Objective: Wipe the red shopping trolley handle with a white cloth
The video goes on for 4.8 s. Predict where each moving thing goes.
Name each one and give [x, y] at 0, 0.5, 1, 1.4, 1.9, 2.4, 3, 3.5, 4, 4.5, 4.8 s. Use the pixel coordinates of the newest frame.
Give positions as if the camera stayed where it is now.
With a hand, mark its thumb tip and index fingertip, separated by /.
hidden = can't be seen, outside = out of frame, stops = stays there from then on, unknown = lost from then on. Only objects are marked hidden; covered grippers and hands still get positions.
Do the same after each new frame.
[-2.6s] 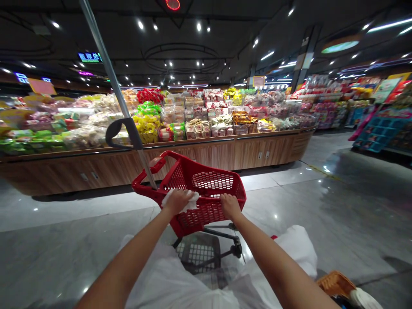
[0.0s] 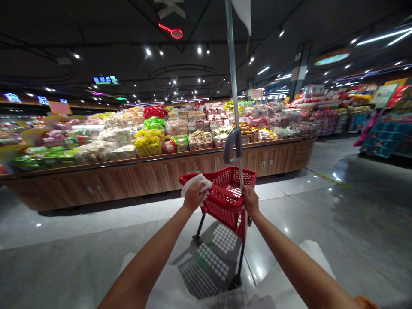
red shopping trolley: [225, 196] [226, 194] [224, 196] [220, 195] [215, 195] [215, 195] [215, 193] [213, 197] [212, 197] [209, 197] [208, 195]
white cloth: [198, 184] [204, 189] [205, 189] [212, 189] [197, 189] [191, 191] [194, 190] [202, 200] [193, 202] [205, 199] [209, 196]
left hand: [206, 189]/[206, 184] [211, 182]/[209, 179] [215, 185]/[212, 179] [230, 191]/[229, 188] [215, 189]/[215, 185] [197, 186]/[197, 182] [200, 182]/[197, 183] [211, 195]/[209, 189] [194, 199]/[198, 194] [207, 193]/[210, 198] [211, 190]/[213, 196]
right hand: [247, 186]/[241, 191] [221, 196]/[226, 196] [233, 194]/[235, 201] [231, 191]/[233, 198] [227, 189]/[229, 196] [224, 190]/[226, 196] [227, 188]/[226, 192] [222, 188]/[218, 186] [225, 182]/[220, 185] [228, 183]/[223, 184] [213, 200]/[216, 200]

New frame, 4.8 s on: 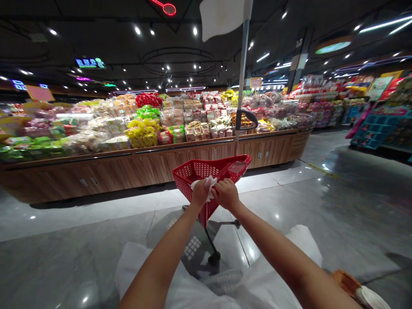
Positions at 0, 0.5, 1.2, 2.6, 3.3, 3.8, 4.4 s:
red shopping trolley: [206, 185] [206, 195] stops
white cloth: [207, 185] [201, 191] [201, 191] [197, 199] [192, 203] [186, 204] [189, 203]
left hand: [209, 180]/[211, 185] [206, 186]/[209, 190] [209, 190]/[209, 186] [209, 197]/[208, 192] [205, 200]/[203, 195] [197, 203]/[198, 198] [198, 201]/[200, 197]
right hand: [211, 189]/[213, 190] [238, 191]/[238, 198] [243, 180]/[242, 187] [232, 183]/[233, 186] [231, 188]/[230, 190] stops

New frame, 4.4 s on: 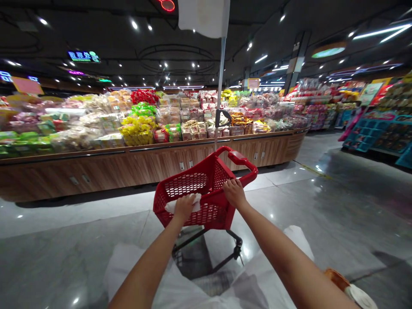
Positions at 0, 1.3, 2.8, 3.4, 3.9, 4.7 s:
red shopping trolley: [200, 193] [212, 184] [217, 184] [206, 183] [197, 188] [193, 189]
white cloth: [183, 203] [194, 213] [203, 212] [197, 212] [187, 212] [187, 212]
left hand: [193, 201]/[195, 197] [201, 214]/[204, 207] [216, 214]/[216, 212] [210, 214]/[212, 210] [194, 219]/[194, 216] [196, 220]/[196, 217]
right hand: [224, 186]/[224, 188] [209, 214]/[205, 203] [225, 215]/[225, 216] [219, 212]/[217, 213] [206, 202]/[208, 200] [205, 222]/[198, 206]

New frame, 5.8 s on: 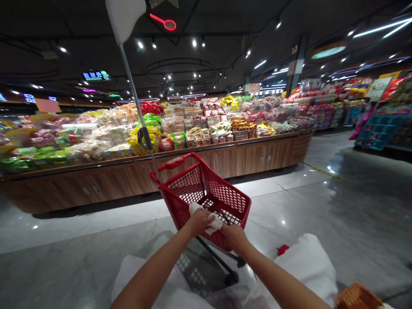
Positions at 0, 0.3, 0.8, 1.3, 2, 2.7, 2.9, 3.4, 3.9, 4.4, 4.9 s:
red shopping trolley: [203, 201] [206, 204] [204, 200] [202, 202] [205, 202] [205, 205] [207, 205] [208, 202] [221, 196] [227, 194] [225, 193]
white cloth: [206, 217] [177, 198] [214, 208] [183, 201] [184, 202] [187, 204] [176, 205] [159, 196] [192, 197] [207, 189] [205, 182]
left hand: [211, 225]/[213, 219] [183, 201]/[185, 196] [221, 212]/[222, 209] [197, 205]/[197, 202] [188, 202]/[187, 198] [183, 204]/[192, 200] [165, 209]/[179, 207] [170, 198]/[165, 192] [203, 203]/[203, 195] [206, 189]/[209, 185] [212, 187]/[213, 183]
right hand: [221, 230]/[220, 230] [238, 221]/[237, 224] [233, 215]/[231, 215] [227, 213]/[224, 212] [232, 211]/[229, 209] [236, 209]/[232, 208] [238, 208]/[235, 206] [231, 211]/[225, 200] [211, 194]/[204, 195] [238, 185]/[233, 195] [232, 190]/[232, 183]

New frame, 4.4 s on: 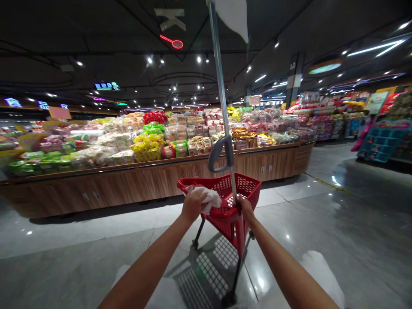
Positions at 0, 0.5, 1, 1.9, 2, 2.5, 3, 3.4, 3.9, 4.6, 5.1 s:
red shopping trolley: [228, 204] [225, 204] [222, 204] [220, 203] [219, 202] [219, 201] [216, 201] [216, 202] [220, 202] [217, 198] [214, 203]
white cloth: [207, 198] [205, 192] [199, 187] [212, 193] [220, 195] [192, 195] [201, 191] [192, 197] [203, 204] [222, 202] [213, 204]
left hand: [207, 199]/[210, 195] [212, 197]/[213, 193] [201, 188]/[200, 188] [222, 200]/[222, 193] [234, 199]/[231, 196] [197, 196]/[196, 193] [207, 188]/[204, 190] [201, 195]/[198, 195] [200, 201]/[202, 202] [224, 200]/[225, 201] [215, 202]/[217, 202]
right hand: [238, 196]/[234, 205] [232, 200]/[232, 193] [214, 208]/[218, 208] [236, 199]/[237, 205] [235, 199]/[236, 206] [236, 197]/[235, 203] [235, 197]/[233, 200] [230, 193]/[226, 192] [226, 190]/[225, 194] [228, 202]/[230, 207] [244, 200]/[245, 210]

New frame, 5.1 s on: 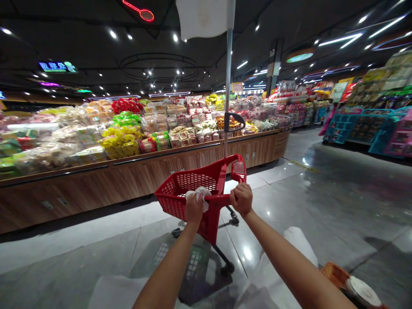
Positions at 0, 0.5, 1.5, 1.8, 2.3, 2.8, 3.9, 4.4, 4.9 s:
red shopping trolley: [200, 196] [193, 198] [191, 208] [189, 208] [189, 207] [190, 208] [193, 208] [195, 209] [193, 205]
white cloth: [200, 197] [203, 198] [201, 211] [215, 201] [180, 217] [193, 214] [176, 220] [183, 221] [192, 211]
left hand: [201, 194]/[203, 195] [206, 195]/[207, 190] [203, 213]/[203, 205] [221, 201]/[218, 192] [188, 216]/[186, 210] [197, 214]/[196, 208] [187, 218]/[187, 211] [188, 222]/[189, 215] [202, 210]/[200, 203]
right hand: [231, 190]/[232, 199] [224, 188]/[226, 197] [234, 184]/[236, 189] [229, 185]/[232, 190] [226, 187]/[227, 191] [220, 197]/[220, 198] [220, 196]/[219, 197] [225, 197]/[225, 197] [219, 193]/[220, 194]

